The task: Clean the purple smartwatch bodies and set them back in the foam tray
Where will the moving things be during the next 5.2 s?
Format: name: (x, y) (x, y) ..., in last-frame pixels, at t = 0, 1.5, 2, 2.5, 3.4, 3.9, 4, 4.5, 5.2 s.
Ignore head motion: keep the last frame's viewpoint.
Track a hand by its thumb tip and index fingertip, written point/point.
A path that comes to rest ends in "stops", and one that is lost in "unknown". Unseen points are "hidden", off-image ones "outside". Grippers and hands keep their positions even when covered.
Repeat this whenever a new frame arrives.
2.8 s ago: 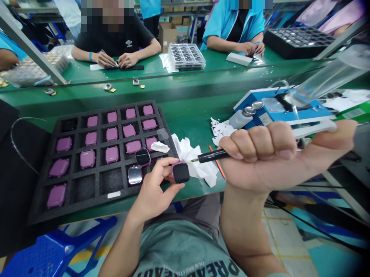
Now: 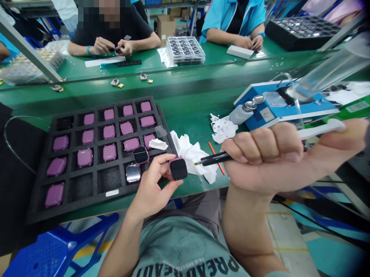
black glue syringe with white plunger: (266, 145) (267, 149) (267, 150) (267, 151) (250, 154) (247, 157) (247, 156) (245, 152) (243, 146)
right hand: outside/(285, 163) outside/(286, 163) outside/(285, 165) (360, 145)/(289, 164) (354, 135)/(271, 170) (338, 144)/(269, 175) (338, 141)/(267, 173) (324, 134)/(266, 167) (369, 134)/(262, 158)

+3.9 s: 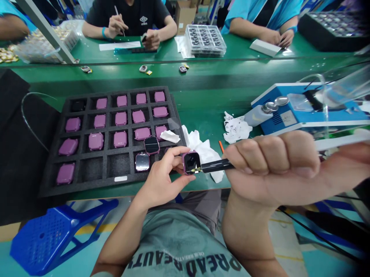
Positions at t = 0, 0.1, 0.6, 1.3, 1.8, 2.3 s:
black glue syringe with white plunger: (276, 155) (276, 154) (273, 149) (271, 143) (270, 135) hidden
left hand: (194, 178)/(190, 153) (194, 177)/(190, 152) (194, 178)/(190, 152) (194, 177)/(190, 152) (193, 177)/(190, 152) (189, 170)/(187, 146)
right hand: outside/(297, 177) outside/(295, 175) outside/(295, 169) outside/(291, 158) outside/(287, 152) unknown

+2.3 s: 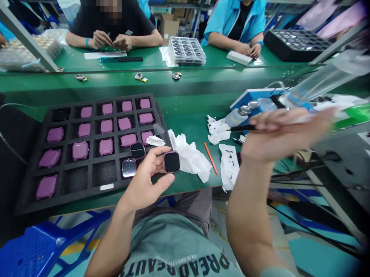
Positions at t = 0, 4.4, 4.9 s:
purple smartwatch body with black screen: (172, 162) (169, 169) (169, 169)
left hand: (173, 174)/(171, 151) (172, 174)/(175, 161) (171, 173)/(174, 161)

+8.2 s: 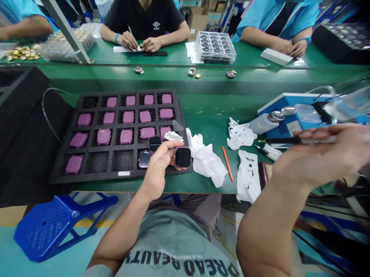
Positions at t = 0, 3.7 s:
purple smartwatch body with black screen: (183, 157) (132, 145)
black glue syringe with white plunger: (315, 139) (236, 179)
left hand: (172, 154)/(183, 146) (137, 156)/(132, 137)

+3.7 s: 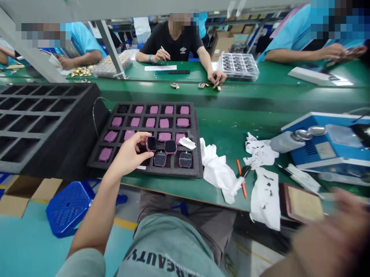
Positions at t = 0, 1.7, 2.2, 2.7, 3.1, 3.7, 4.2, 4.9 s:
purple smartwatch body with black screen: (171, 146) (167, 145) (192, 144) (192, 144) (192, 143) stops
stained white wiping cloth: (266, 197) (266, 197) (266, 197) (266, 197) (268, 188) (271, 187) (265, 186) (260, 184)
left hand: (154, 152)/(152, 136) (170, 156)/(172, 141) (197, 158)/(185, 136) (197, 158)/(186, 137) (197, 154)/(189, 133) (196, 151)/(190, 132) (198, 153)/(190, 133) (200, 152)/(190, 132)

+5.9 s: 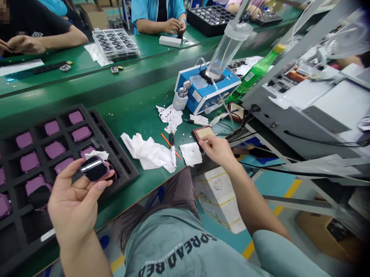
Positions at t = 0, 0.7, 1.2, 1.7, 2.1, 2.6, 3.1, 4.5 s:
purple smartwatch body with black screen: (95, 168) (97, 171) (103, 172) (113, 178) (116, 179) (110, 179) (110, 174) (114, 180)
stained white wiping cloth: (191, 154) (191, 155) (162, 151) (131, 159) (110, 161) (112, 167) (132, 173) (120, 156)
left hand: (107, 175)/(83, 160) (109, 181)/(86, 163) (113, 186)/(93, 163) (120, 193)/(104, 167) (121, 194)/(110, 165) (118, 194)/(107, 169) (119, 186)/(106, 166) (124, 195)/(109, 170)
right hand: (200, 145)/(199, 145) (195, 147)/(197, 147) (163, 145)/(163, 137) (127, 150)/(132, 148) (117, 165)/(107, 166) (119, 180)/(107, 181) (141, 177)/(136, 176) (121, 166)/(117, 164)

